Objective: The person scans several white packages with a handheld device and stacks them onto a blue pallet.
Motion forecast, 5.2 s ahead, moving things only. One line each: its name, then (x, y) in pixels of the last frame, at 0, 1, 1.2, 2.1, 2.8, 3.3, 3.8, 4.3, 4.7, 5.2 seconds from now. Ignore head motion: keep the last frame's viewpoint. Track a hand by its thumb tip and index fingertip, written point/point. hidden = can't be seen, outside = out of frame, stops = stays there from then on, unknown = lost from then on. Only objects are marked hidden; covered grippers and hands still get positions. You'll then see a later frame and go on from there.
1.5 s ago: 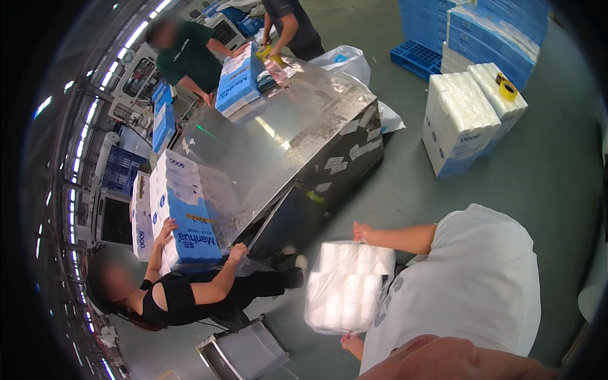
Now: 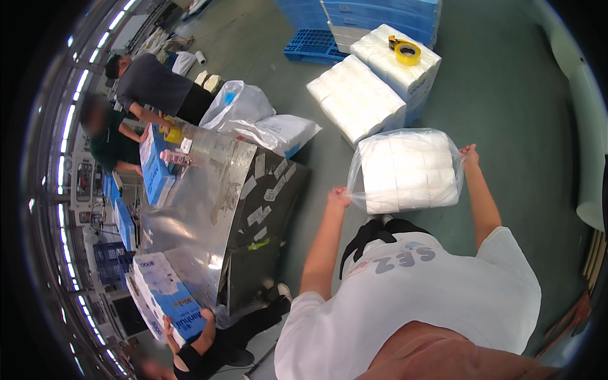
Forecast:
white paper roll bundle in clear plastic bag: (407, 172) (422, 164) (440, 155) (462, 120) (470, 112) (462, 117) (455, 120) stops
left hand: (336, 189)/(337, 191) (360, 200)/(368, 199) (385, 211)/(392, 207) (400, 156)/(394, 156) (408, 106)/(403, 107) (420, 116)/(420, 115) (462, 139)/(462, 126) (467, 140)/(472, 129) (463, 139)/(462, 127) (467, 139)/(465, 128)
right hand: (474, 142)/(467, 146) (469, 129)/(469, 134) (475, 116)/(475, 123) (496, 79)/(500, 84) (490, 96)/(490, 93) (478, 98)/(479, 94) (463, 111)/(463, 118) (469, 122)/(471, 132) (513, 103)/(512, 104) (406, 49)/(406, 41)

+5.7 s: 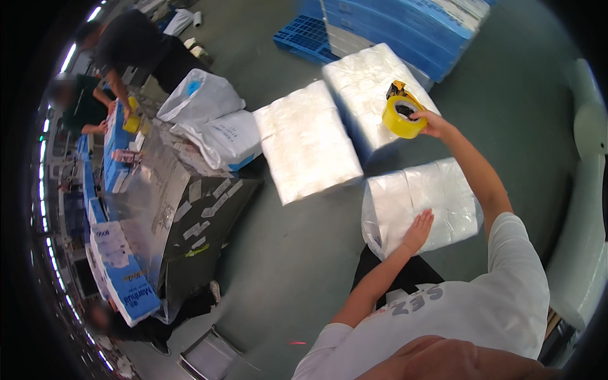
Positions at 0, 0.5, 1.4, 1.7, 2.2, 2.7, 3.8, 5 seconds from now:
yellow tape dispenser: (404, 112) (456, 183) (457, 277) (444, 243) (443, 288) (422, 186) (424, 265) (419, 214)
left hand: (427, 229)/(431, 214) (427, 231)/(433, 218) (436, 235)/(445, 224) (438, 237)/(448, 227) (443, 177)/(440, 159) (407, 235)/(411, 218) (401, 236)/(412, 227) (388, 233)/(385, 215)
right hand: (413, 117)/(407, 113) (456, 181)/(458, 167) (452, 285)/(459, 270) (440, 260)/(441, 255) (444, 287)/(449, 276) (423, 185)/(427, 174) (420, 276)/(426, 265) (418, 217)/(426, 197)

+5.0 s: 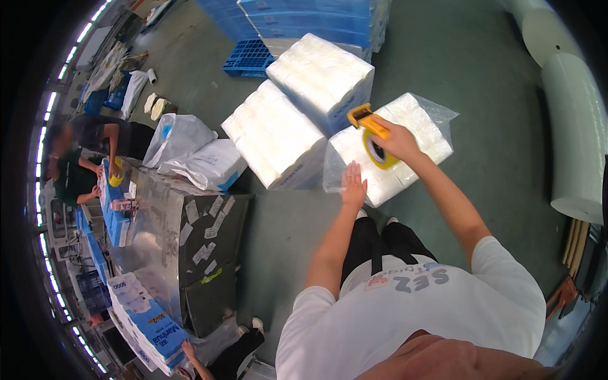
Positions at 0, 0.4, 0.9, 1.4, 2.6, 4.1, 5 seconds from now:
yellow tape dispenser: (374, 139) (369, 159) (407, 217) (429, 227) (415, 149) (391, 123) (389, 122)
left hand: (367, 181)/(357, 165) (366, 182)/(354, 167) (367, 181)/(355, 166) (385, 180)/(382, 166) (383, 159)/(368, 143) (337, 164)/(336, 167) (456, 146)/(445, 141)
right hand: (375, 141)/(376, 124) (369, 162)/(368, 147) (405, 225)/(406, 212) (427, 217)/(429, 214) (428, 150)/(420, 148) (410, 119)/(391, 111) (394, 122)/(390, 123)

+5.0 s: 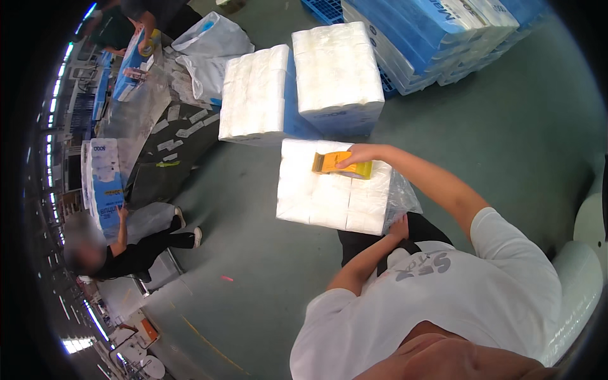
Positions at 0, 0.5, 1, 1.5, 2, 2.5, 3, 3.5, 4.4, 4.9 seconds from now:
yellow tape dispenser: (342, 164) (333, 168) (416, 180) (420, 190) (358, 218) (336, 203) (360, 200) (408, 208) (365, 223) (319, 220)
left hand: (409, 228)/(406, 214) (357, 186)/(348, 175) (352, 190)/(350, 182) (375, 187)/(370, 175) (325, 194)/(337, 194) (259, 171)/(262, 173) (283, 177)/(277, 177) (365, 207)/(365, 191) (341, 205)/(347, 200) (269, 191)/(270, 189)
right hand: (340, 169)/(348, 163) (333, 169)/(336, 173) (416, 186)/(425, 182) (428, 210)/(438, 202) (366, 233)/(377, 223) (339, 213)/(351, 209) (365, 204)/(377, 205) (406, 211)/(419, 207) (378, 232)/(385, 224) (324, 226)/(343, 221)

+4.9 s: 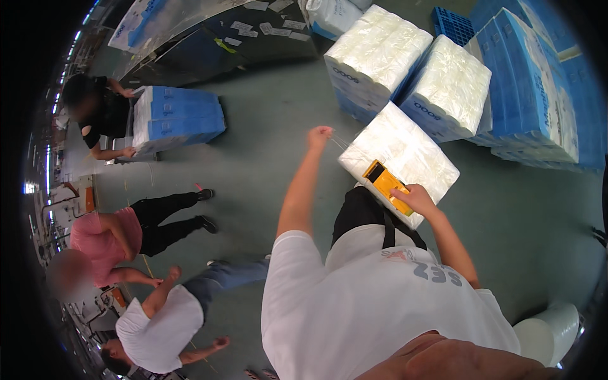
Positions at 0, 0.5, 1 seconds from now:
yellow tape dispenser: (389, 186) (392, 192) (438, 239)
left hand: (331, 132)/(331, 131) (364, 139)/(357, 133) (366, 139)/(353, 128)
right hand: (394, 194)/(404, 200) (391, 197)/(401, 204) (440, 244)/(442, 247)

